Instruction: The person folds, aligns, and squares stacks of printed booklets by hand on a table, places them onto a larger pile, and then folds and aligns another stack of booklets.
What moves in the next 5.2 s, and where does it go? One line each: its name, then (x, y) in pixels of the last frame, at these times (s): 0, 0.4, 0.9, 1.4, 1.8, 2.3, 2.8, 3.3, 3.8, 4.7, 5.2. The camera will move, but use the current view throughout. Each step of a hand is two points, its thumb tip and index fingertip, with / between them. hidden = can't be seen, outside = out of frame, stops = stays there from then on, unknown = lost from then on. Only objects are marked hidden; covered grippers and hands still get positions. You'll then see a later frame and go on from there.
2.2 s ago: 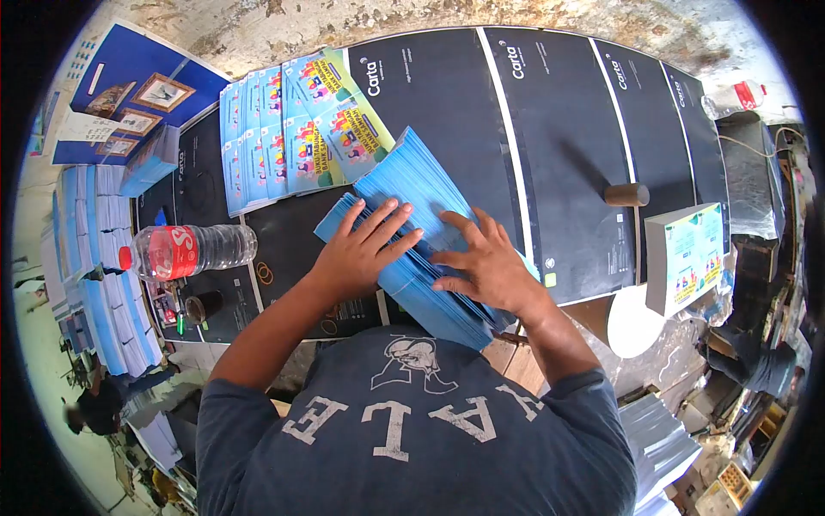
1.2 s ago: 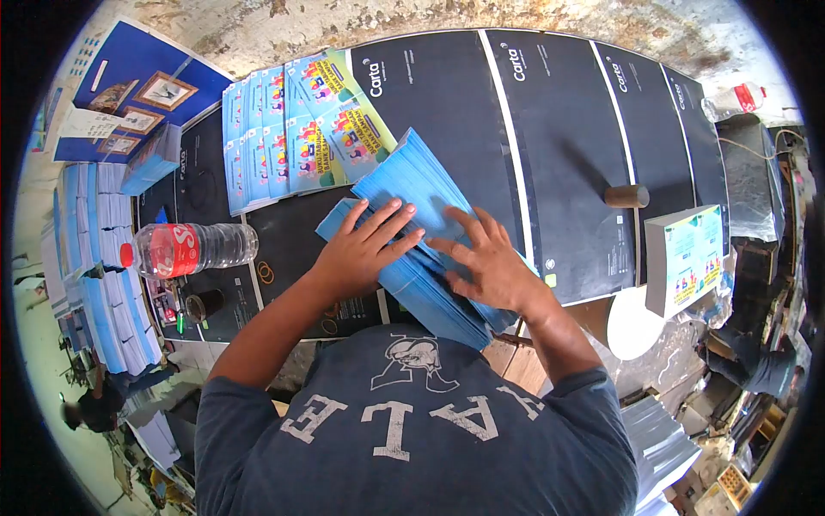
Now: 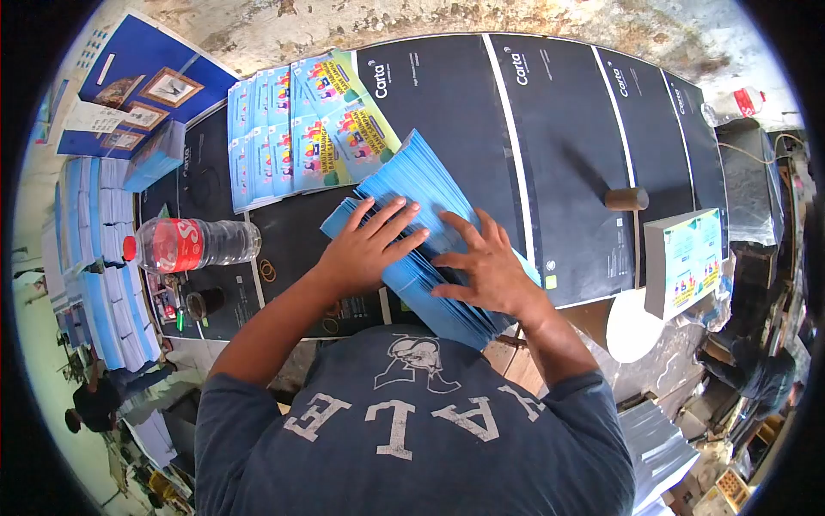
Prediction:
thick stack of blue folded booklets: (443, 233) (433, 243) (541, 260) (517, 257) (459, 257) (481, 261) (467, 248) (465, 239) (456, 243) (461, 249) (474, 237)
thin bunch of blue folded booklets: (402, 284) (397, 276) (416, 161) (325, 126) stops
left hand: (399, 264)/(421, 234) (391, 267)/(423, 259) (349, 202)/(336, 186) (381, 178)/(339, 102) (428, 282)/(435, 231) (432, 270)/(437, 231) (387, 268)/(376, 192) (388, 247)/(371, 193) (369, 267)/(367, 182) (440, 270)/(467, 210) (460, 253)/(451, 215)
right hand: (439, 293)/(441, 267) (426, 273)/(447, 210) (538, 268)/(573, 229) (510, 276)/(537, 223) (483, 296)/(490, 228) (525, 303)/(539, 256) (524, 311)/(563, 253) (517, 297)/(563, 254) (512, 283)/(532, 242) (481, 292)/(511, 222) (508, 259)/(551, 225)

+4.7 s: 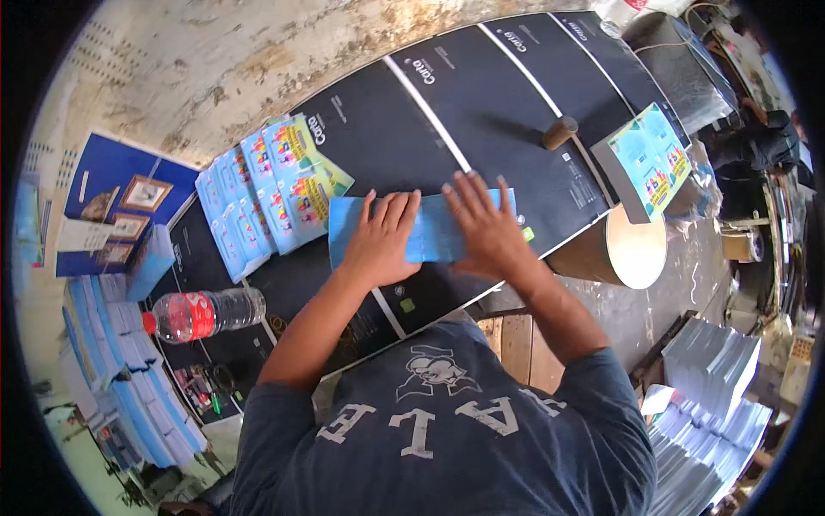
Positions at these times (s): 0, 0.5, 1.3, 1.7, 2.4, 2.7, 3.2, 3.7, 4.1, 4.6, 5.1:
thick stack of blue folded booklets: (423, 228) (425, 212) (430, 221) (435, 222) (438, 222) (451, 221) (453, 225) (453, 207) (447, 202) (446, 211) (435, 219)
left hand: (415, 257)/(413, 195) (423, 232)/(403, 205) (431, 236)/(403, 213) (434, 236)/(405, 215) (419, 229)/(392, 214) (406, 223)/(395, 210) (422, 207)/(443, 207) (442, 233)/(450, 183) (451, 231)/(453, 167) (442, 238)/(448, 203) (360, 245)/(355, 199)
right hand: (458, 260)/(450, 187) (462, 218)/(476, 169) (429, 216)/(468, 202) (436, 220)/(480, 206) (450, 226)/(504, 196) (494, 219)/(518, 193) (473, 227)/(482, 195) (464, 291)/(464, 236) (495, 246)/(498, 186) (510, 235)/(517, 189) (517, 221)/(518, 201)

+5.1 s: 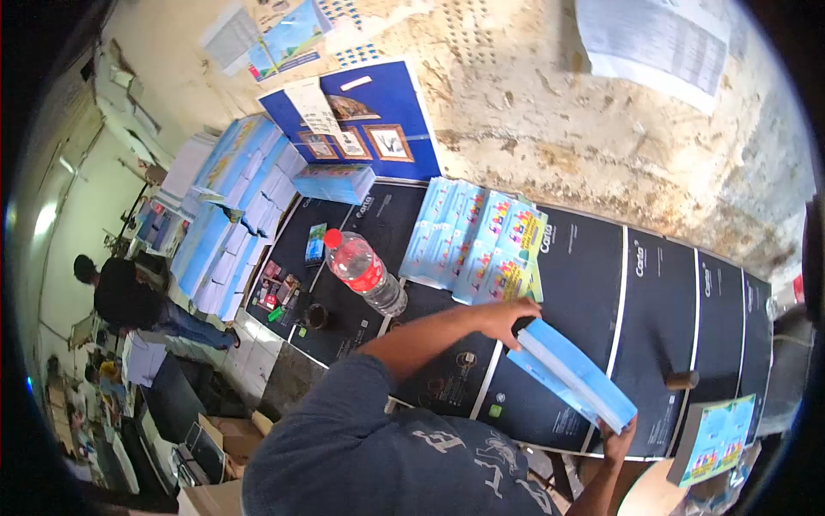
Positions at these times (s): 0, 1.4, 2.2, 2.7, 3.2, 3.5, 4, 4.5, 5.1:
thick stack of blue folded booklets: (570, 375) (582, 386) (373, 454) (298, 440) (206, 328) (197, 282) (211, 268) stops
left hand: (515, 349)/(541, 317) (546, 367)/(549, 338) (343, 440)/(344, 419) (280, 439)/(283, 428) (192, 355)/(196, 347) (175, 314)/(186, 309) (188, 297)/(196, 293) (189, 298)/(196, 294) (169, 245)/(182, 245)
right hand: (610, 420)/(621, 407) (600, 424)/(617, 411) (415, 470)/(432, 454) (322, 443)/(336, 425) (199, 303)/(211, 280) (187, 247)/(204, 238) (215, 233)/(238, 231) (201, 266)/(224, 262) (206, 267)/(214, 265)

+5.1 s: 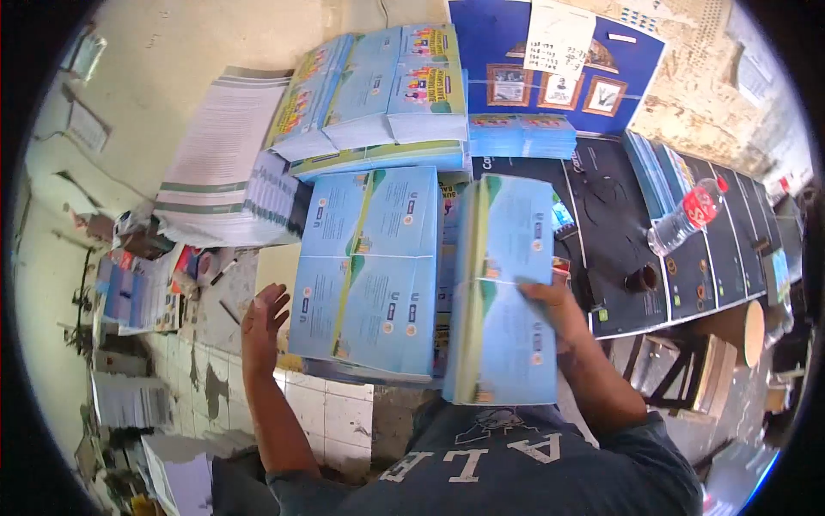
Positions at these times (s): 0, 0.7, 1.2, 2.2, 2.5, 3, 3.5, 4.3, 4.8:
thick stack of blue folded booklets: (503, 286) (464, 269) (457, 265) (459, 259) (455, 261) (453, 258) (458, 264) stops
left hand: (254, 297)/(277, 288) (279, 274)/(319, 265) (271, 280)/(313, 267) (236, 314)/(245, 277) (386, 385)/(344, 329) (373, 365)/(325, 307) (388, 367)/(343, 311) (518, 432)/(451, 443) (670, 388)/(644, 335)
right hand: (522, 287)/(511, 279) (470, 266)/(469, 240) (461, 252)/(472, 238) (512, 251)/(496, 225) (512, 247)/(495, 226) (509, 241)/(498, 222) (516, 246)/(506, 228) (697, 288)/(698, 290) (690, 280)/(693, 282)

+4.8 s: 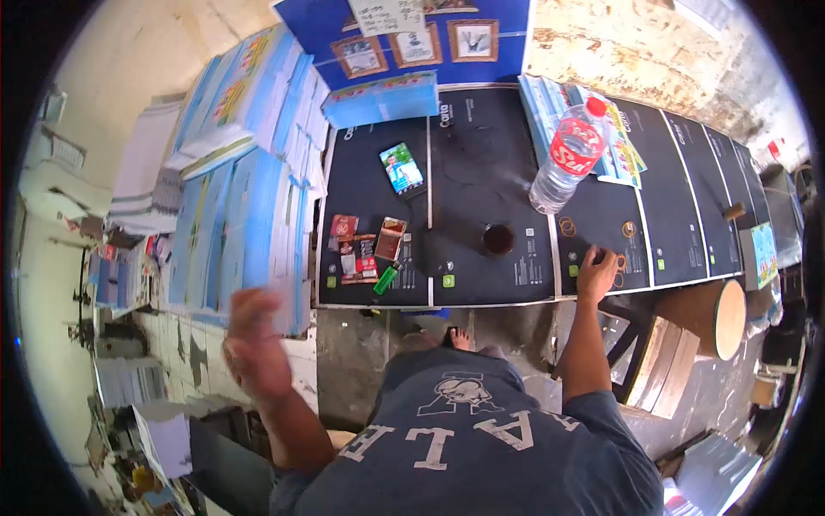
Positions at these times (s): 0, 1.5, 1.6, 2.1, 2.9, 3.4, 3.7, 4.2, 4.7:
left hand: (224, 349)/(265, 298) (443, 378)/(431, 371) (460, 379)/(449, 373) (461, 370)/(456, 365) (445, 351)/(434, 346) (450, 351)/(437, 348) (452, 344)/(441, 348) (453, 341)/(440, 344) (452, 335)/(441, 338)
right hand: (594, 247)/(602, 250) (613, 249)/(616, 248) (606, 259)/(611, 256) (611, 263)/(614, 255) (648, 230)/(652, 230) stops

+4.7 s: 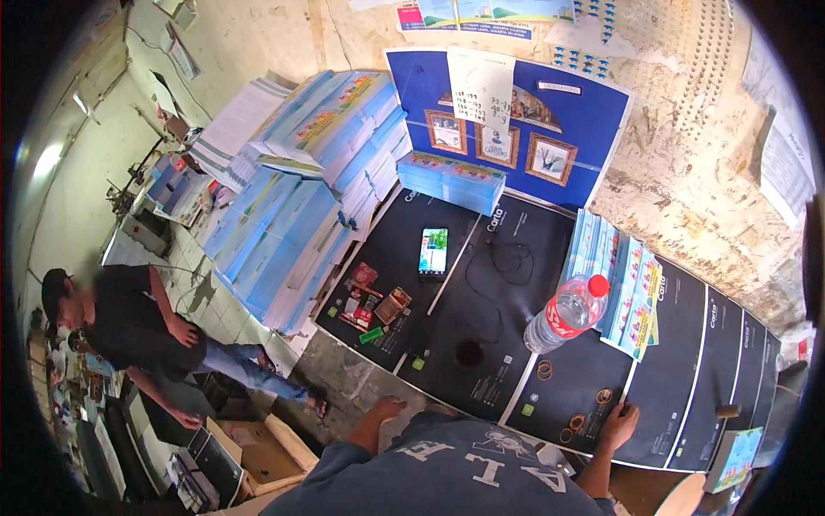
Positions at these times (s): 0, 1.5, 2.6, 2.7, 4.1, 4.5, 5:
left hand: (408, 404)/(400, 401) (411, 407)/(411, 401) (407, 406)/(402, 419) (397, 395)/(396, 404) outside/(604, 438) (449, 479)/(500, 465) (364, 343)/(368, 339)

